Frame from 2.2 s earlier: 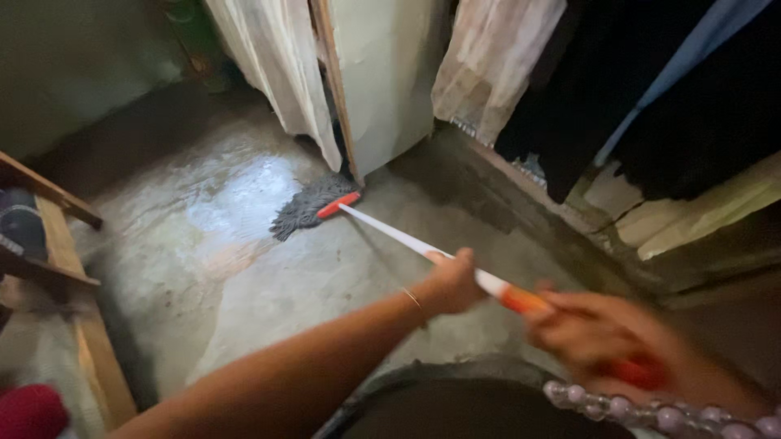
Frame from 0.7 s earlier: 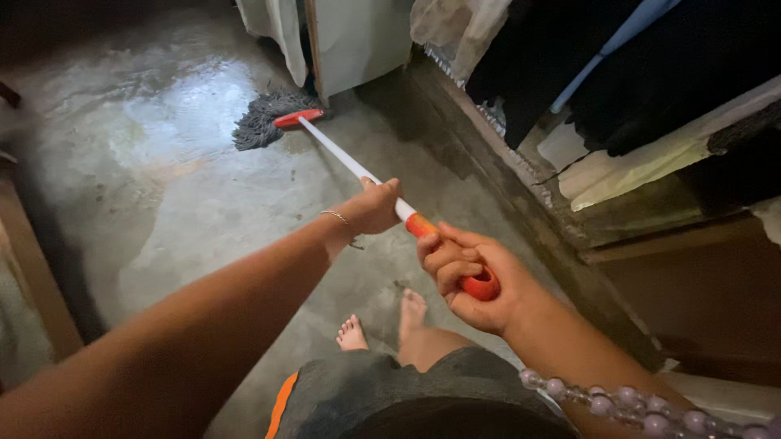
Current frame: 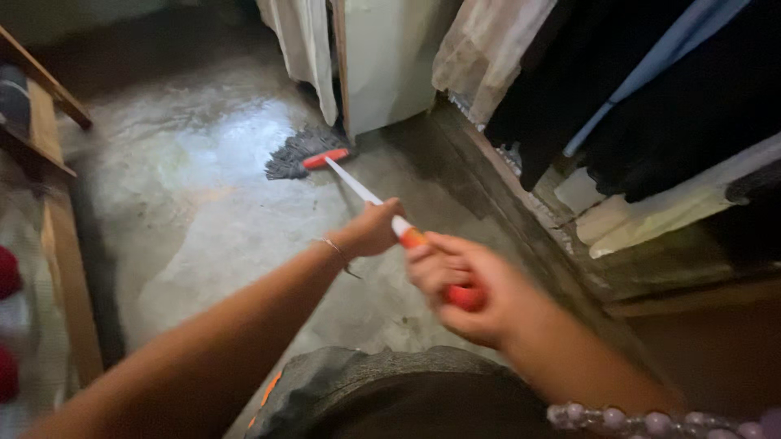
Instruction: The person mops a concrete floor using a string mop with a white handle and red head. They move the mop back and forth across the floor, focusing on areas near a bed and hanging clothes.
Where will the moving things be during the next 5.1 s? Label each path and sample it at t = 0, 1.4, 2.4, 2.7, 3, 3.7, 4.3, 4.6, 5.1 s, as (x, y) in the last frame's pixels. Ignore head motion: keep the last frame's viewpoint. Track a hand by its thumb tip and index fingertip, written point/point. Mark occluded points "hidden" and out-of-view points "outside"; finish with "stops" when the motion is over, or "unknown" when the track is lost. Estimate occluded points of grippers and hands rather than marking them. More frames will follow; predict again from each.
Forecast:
string mop with white handle and red head: (364, 191) (369, 183) (330, 166) (322, 180) (320, 185) (301, 195) (287, 199) (260, 189) (290, 200)
left hand: (410, 237)/(402, 217) (428, 218)/(427, 207) (395, 194)/(389, 179) (386, 201)/(377, 187) (391, 219)/(378, 213) (360, 236)/(355, 224) (365, 234)/(350, 221) (313, 222)/(307, 192) (293, 238)/(317, 207)
right hand: (430, 231)/(426, 244) (439, 199)/(431, 205) (395, 158)/(388, 173) (384, 185)/(388, 194) (391, 203)/(404, 215) (367, 234)/(387, 243) (368, 216)/(376, 235) (301, 200)/(317, 208) (396, 209)/(420, 218)

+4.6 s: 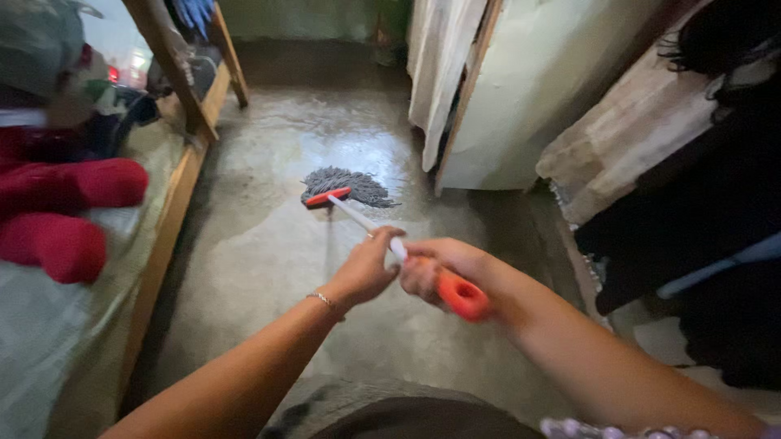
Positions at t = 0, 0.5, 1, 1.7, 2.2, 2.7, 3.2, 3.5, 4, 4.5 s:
string mop with white handle and red head: (364, 222) (388, 242) (352, 230) (357, 233) (322, 238) (336, 241) (340, 282) (322, 252) (333, 267) (310, 262)
left hand: (394, 266)/(399, 237) (372, 275)/(404, 255) (365, 265)/(394, 240) (339, 270)/(370, 242) (339, 286)/(359, 253) (356, 297)/(367, 250) (338, 320)/(327, 270) (349, 302)/(356, 254) (393, 323)/(395, 273) (378, 303)/(379, 264)
right hand: (397, 247)/(411, 260) (488, 291)/(512, 310) (408, 265)/(430, 280) (424, 259)/(448, 262) (363, 272)/(372, 275) (389, 242)/(405, 243) (411, 328)/(433, 335) (372, 279)/(385, 278) (446, 307)/(442, 309) (371, 316)/(389, 316)

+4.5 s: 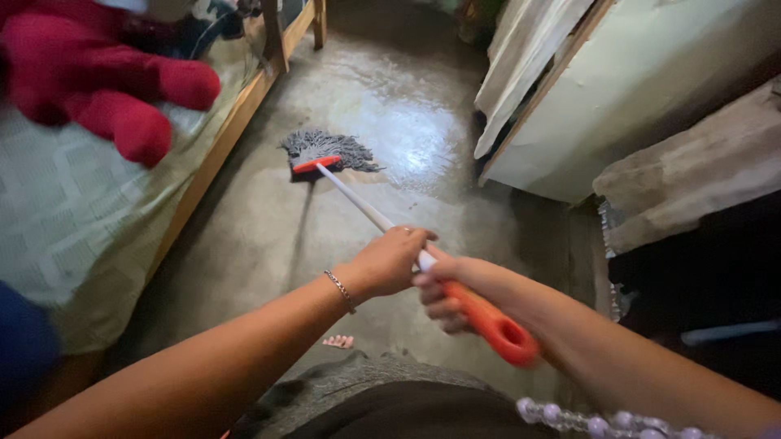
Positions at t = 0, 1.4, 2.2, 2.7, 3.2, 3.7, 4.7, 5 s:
string mop with white handle and red head: (372, 213) (332, 194) (336, 180) (344, 198) (297, 185) (314, 192) (329, 216) (304, 197)
left hand: (424, 272)/(434, 235) (392, 254)/(377, 243) (395, 216)/(396, 213) (399, 241)/(391, 237) (338, 232)/(331, 223) (360, 236)/(357, 229) (380, 259)/(378, 255) (349, 221)/(348, 219)
right hand: (424, 280)/(440, 285) (396, 251)/(394, 255) (464, 200)/(452, 215) (465, 244)/(452, 248) (363, 223)/(355, 230) (402, 238)/(388, 241) (472, 277)/(449, 285) (401, 224)/(391, 228)

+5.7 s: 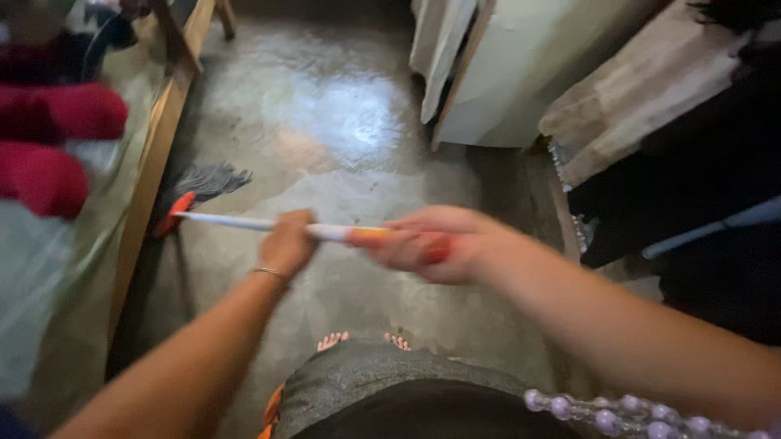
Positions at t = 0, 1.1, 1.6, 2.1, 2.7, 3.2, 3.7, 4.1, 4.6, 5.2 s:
string mop with white handle and red head: (262, 224) (316, 228) (289, 211) (340, 240) (312, 215) (386, 245) (377, 229) (396, 219) (420, 255) (443, 260)
left hand: (316, 230)/(312, 229) (388, 265)/(387, 222) (344, 238)/(350, 226) (393, 285)/(401, 278) (353, 242)/(338, 221) (421, 277)/(412, 262) (414, 246)/(409, 239) (431, 248)/(421, 236) (462, 304)/(449, 279) (481, 311)/(466, 286)
right hand: (382, 232)/(352, 244) (492, 276)/(454, 293) (411, 243)/(382, 257) (483, 327)/(447, 313) (402, 241)/(410, 255) (522, 299)/(520, 316) (501, 268)/(473, 280) (499, 269)/(472, 273) (556, 337)/(547, 353) (606, 350)/(585, 348)

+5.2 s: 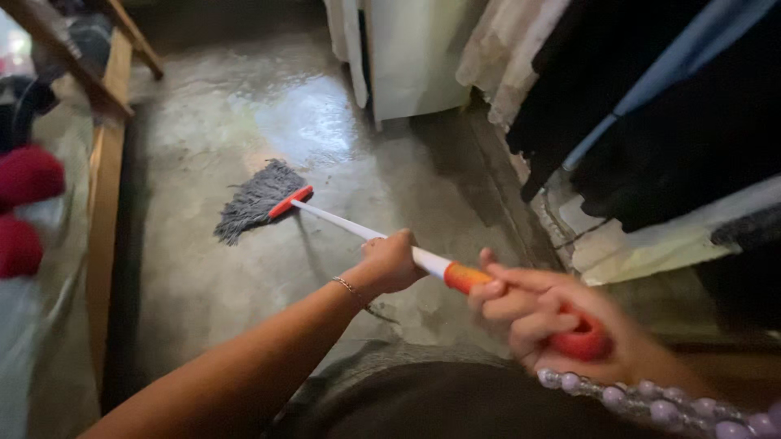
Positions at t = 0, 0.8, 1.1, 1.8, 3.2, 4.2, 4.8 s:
string mop with white handle and red head: (361, 230) (367, 223) (346, 196) (364, 204) (383, 200) (432, 221) (425, 219)
left hand: (424, 269)/(406, 251) (437, 263)/(417, 241) (400, 228)/(384, 215) (428, 242)/(406, 224) (439, 245)/(425, 222) (489, 274)/(474, 250) (477, 275)/(467, 251)
right hand: (503, 265)/(487, 269) (500, 261)/(481, 253) (442, 214)/(433, 208) (482, 236)/(470, 229) (486, 243)/(472, 236) (618, 301)/(585, 301) (603, 287)/(589, 308)

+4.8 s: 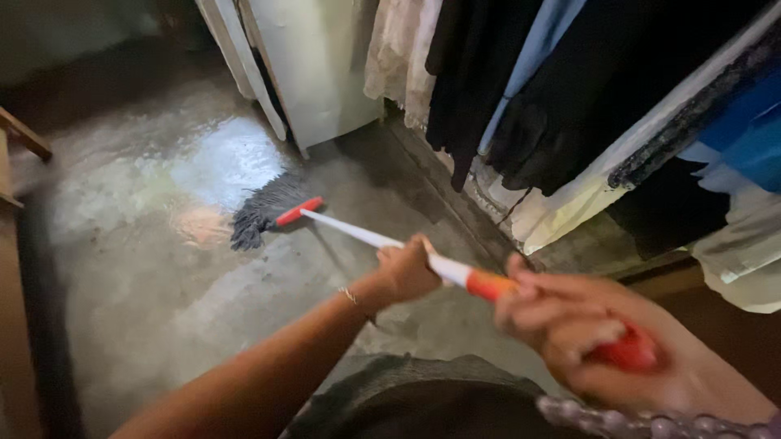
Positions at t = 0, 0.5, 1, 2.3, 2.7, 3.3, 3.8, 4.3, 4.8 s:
string mop with white handle and red head: (372, 238) (364, 215) (426, 224) (437, 232) (455, 244) (419, 200) (421, 203) (437, 189) (448, 206)
left hand: (438, 280)/(424, 260) (413, 246)/(406, 236) (466, 266)/(451, 251) (463, 283)/(460, 267) (489, 307)/(488, 282) (450, 250)/(453, 235) (436, 245)/(443, 234) (453, 227)/(449, 224) (461, 251)/(454, 238)
right hand: (528, 266)/(520, 288) (467, 251)/(458, 243) (567, 287)/(551, 276) (550, 297)/(526, 299) (615, 342)/(594, 337) (498, 245)/(482, 243) (486, 237)/(476, 227) (525, 211)/(496, 213) (570, 249)/(531, 255)

